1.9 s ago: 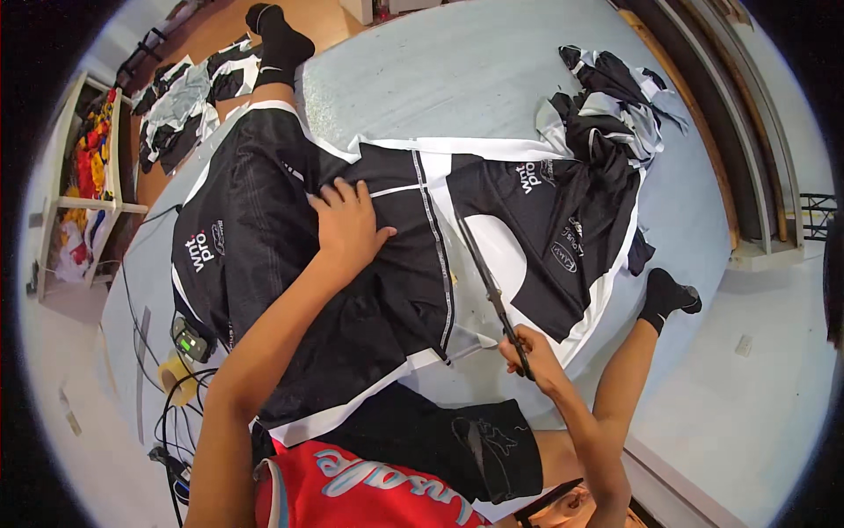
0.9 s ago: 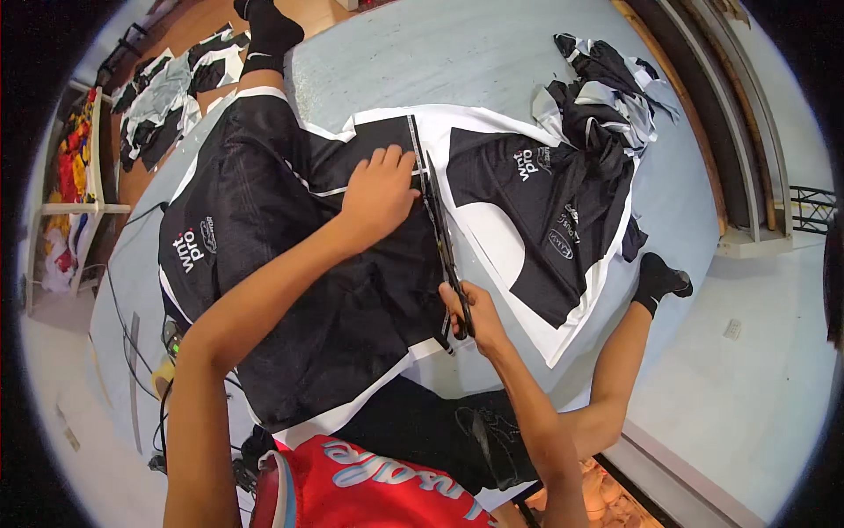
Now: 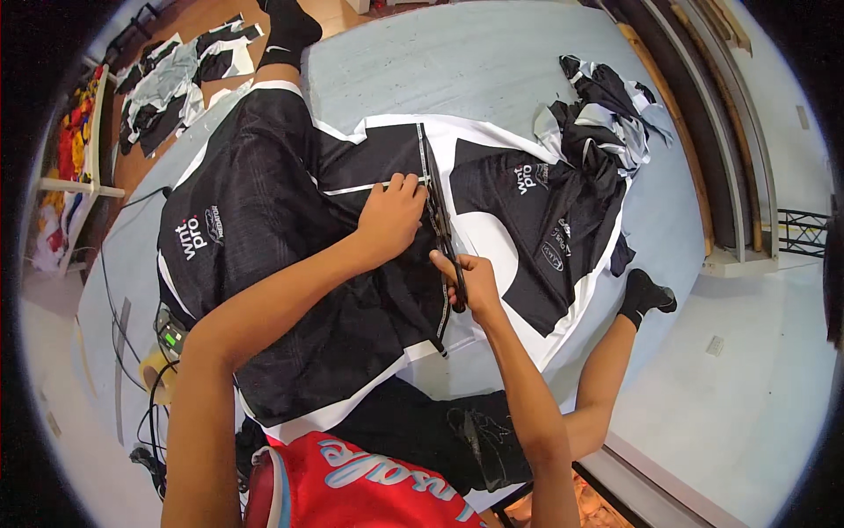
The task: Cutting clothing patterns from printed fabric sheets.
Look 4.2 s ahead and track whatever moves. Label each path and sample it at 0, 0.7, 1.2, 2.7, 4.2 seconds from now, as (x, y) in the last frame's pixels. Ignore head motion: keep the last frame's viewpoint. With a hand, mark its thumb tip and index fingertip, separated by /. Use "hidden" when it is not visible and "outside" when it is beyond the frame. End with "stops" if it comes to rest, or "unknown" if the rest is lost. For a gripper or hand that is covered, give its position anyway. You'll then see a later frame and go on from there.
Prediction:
large black tailor's scissors: (444, 240) (440, 205) (436, 260) (433, 346) (433, 346)
black printed jersey panel with white border: (303, 257) (298, 246) (261, 260) (80, 112) hidden
long black-and-white printed fabric sheet: (561, 205) (561, 205) (561, 205) (561, 205) (513, 168)
left hand: (415, 225)/(419, 194) (416, 226)/(416, 197) (306, 334)/(344, 266) (177, 174)/(182, 141) (324, 41)/(332, 47)
right hand: (432, 253)/(448, 280) (428, 212)/(441, 241) (427, 306)/(455, 317) (241, 175)/(244, 147) (451, 273)/(458, 260)

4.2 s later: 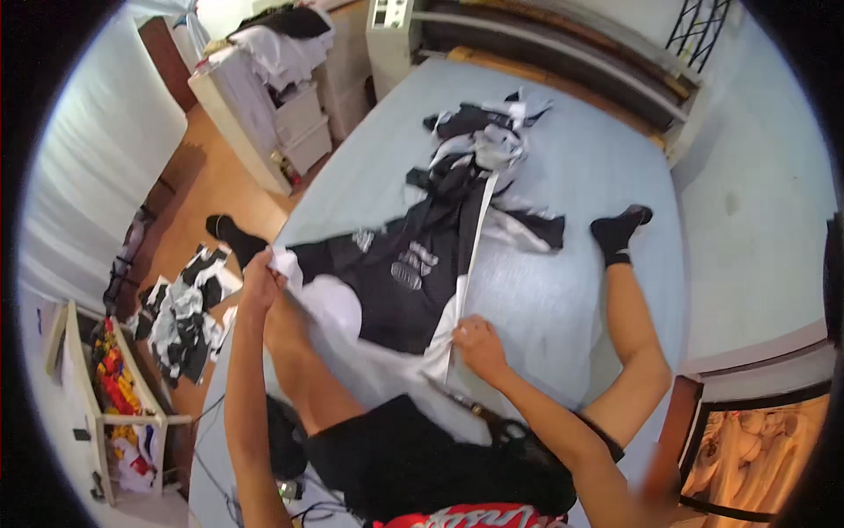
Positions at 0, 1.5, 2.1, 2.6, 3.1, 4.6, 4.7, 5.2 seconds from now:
long black-and-white printed fabric sheet: (415, 251) (451, 278) (467, 260) (423, 226) (378, 242) (388, 308) (350, 311) (377, 340)
left hand: (268, 248)/(276, 248) (400, 268)/(400, 245) (491, 214)/(448, 193) (263, 424)/(265, 402) (354, 245)/(382, 262) (339, 462)/(361, 441) (292, 418)/(311, 356) (316, 453)/(308, 449)
right hand: (461, 345)/(460, 332) (519, 293)/(531, 272) (507, 209)/(514, 193) (481, 210)/(491, 195) (372, 346)/(355, 312) (393, 311)/(408, 285) (330, 440)/(316, 413) (444, 265)/(441, 242)

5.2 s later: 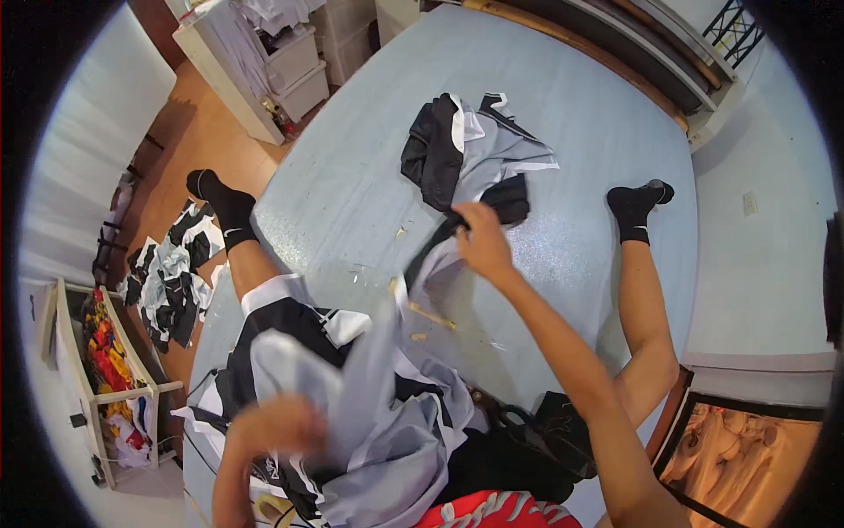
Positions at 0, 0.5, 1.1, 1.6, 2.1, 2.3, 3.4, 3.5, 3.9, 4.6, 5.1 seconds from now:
long black-and-white printed fabric sheet: (389, 343) (419, 315) (421, 317) (420, 304) (493, 349) (460, 346) (434, 220) (451, 237) (497, 272) (471, 277) (479, 280)
left hand: (314, 445)/(305, 439) (386, 338)/(360, 271) (326, 380)/(320, 378) (304, 281)/(310, 261) (439, 345)/(429, 295) (457, 389)/(451, 349) (337, 324)/(337, 283) (323, 320)/(315, 272) (411, 366)/(400, 299) (403, 336)/(386, 291) (346, 317)/(329, 283)
right hand: (458, 232)/(456, 206) (452, 231)/(436, 213) (538, 192)/(531, 177) (491, 303)/(467, 289) (543, 217)/(530, 196) (543, 291)/(530, 262) (480, 239)/(467, 211) (543, 171)/(540, 155) (518, 278)/(506, 246) (535, 179)/(531, 159) (574, 151)/(576, 141)

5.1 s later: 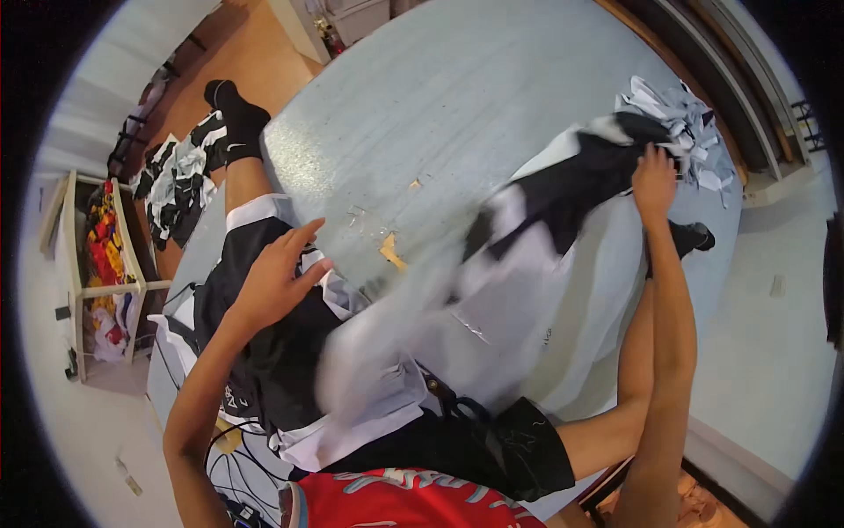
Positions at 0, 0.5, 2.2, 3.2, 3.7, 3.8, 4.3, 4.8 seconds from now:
long black-and-white printed fabric sheet: (488, 257) (478, 226) (522, 218) (535, 135) (519, 120) (511, 125) (538, 128) (584, 144)
left hand: (328, 265)/(320, 223) (345, 269)/(344, 228) (169, 230)/(179, 211) (373, 190)/(369, 152) (371, 175)/(342, 137) (345, 171)/(317, 146) (389, 137)/(376, 134) (461, 222)/(462, 214)
right hand: (631, 158)/(635, 149) (545, 250)/(540, 237) (530, 271)/(528, 264) (555, 109)/(558, 91) (568, 197)/(584, 181) (459, 230)/(463, 197) (565, 191)/(577, 195) (563, 256)/(551, 248)

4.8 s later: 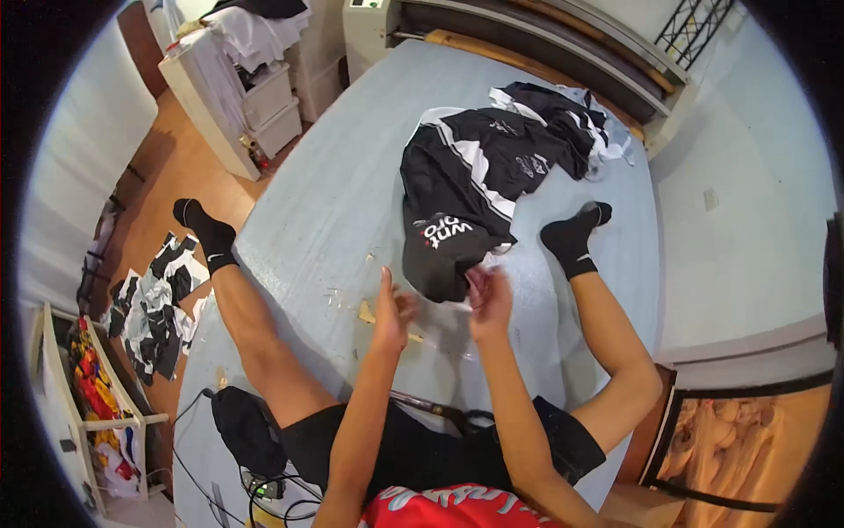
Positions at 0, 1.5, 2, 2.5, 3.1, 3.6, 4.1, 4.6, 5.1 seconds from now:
long black-and-white printed fabric sheet: (481, 178) (408, 283) (420, 259) (424, 234) (415, 234) (432, 249) (423, 236) (413, 238) (391, 260)
left hand: (412, 273)/(412, 270) (302, 223)/(303, 206) (401, 174)/(380, 155) (488, 271)/(485, 221) (467, 248)/(469, 210) (433, 160)/(424, 144) (417, 141)/(404, 128) (302, 225)/(289, 204) (340, 257)/(330, 227)
right hand: (499, 267)/(488, 266) (519, 288)/(540, 278) (534, 217)/(550, 202) (544, 208)/(542, 208) (488, 253)/(497, 220) (511, 230)/(528, 207) (481, 222)/(500, 196) (358, 387)/(357, 346) (379, 358)/(385, 324)

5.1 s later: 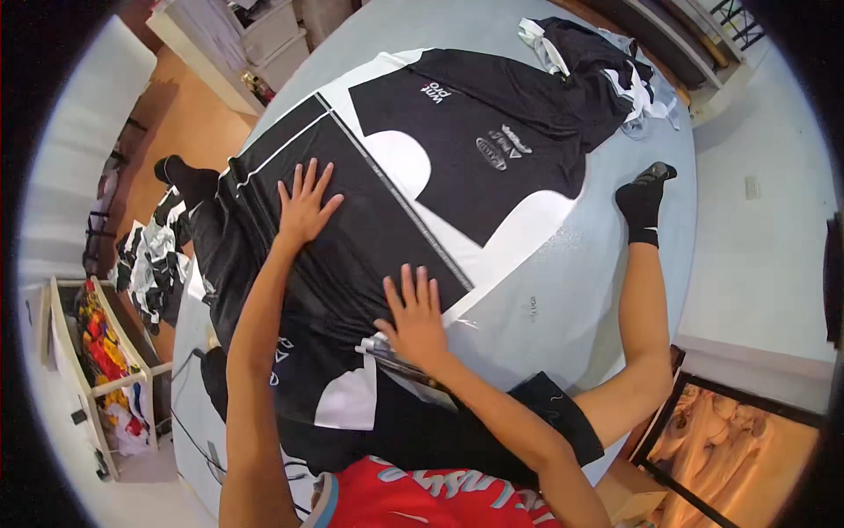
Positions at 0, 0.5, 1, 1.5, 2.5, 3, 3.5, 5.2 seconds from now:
large black tailor's scissors: (422, 378) (439, 382) (442, 379) (532, 358) (491, 348) (506, 340) (501, 358) (462, 318)
long black-and-white printed fabric sheet: (396, 205) (386, 225) (388, 228) (388, 224) (394, 235) (390, 235) stops
left hand: (339, 198)/(329, 165) (430, 319)/(439, 292) (428, 327)/(444, 310) (425, 317)/(443, 305) (431, 324)/(447, 305) (476, 368)/(482, 335) (462, 368)/(456, 337) (443, 347)/(435, 313)
right hand: (377, 317)/(386, 278) (477, 401)/(474, 389) (478, 417)/(478, 401) (543, 405)/(541, 395) (502, 389)/(514, 390) (533, 367)/(534, 365) (515, 402)/(526, 396) (465, 347)/(483, 358)

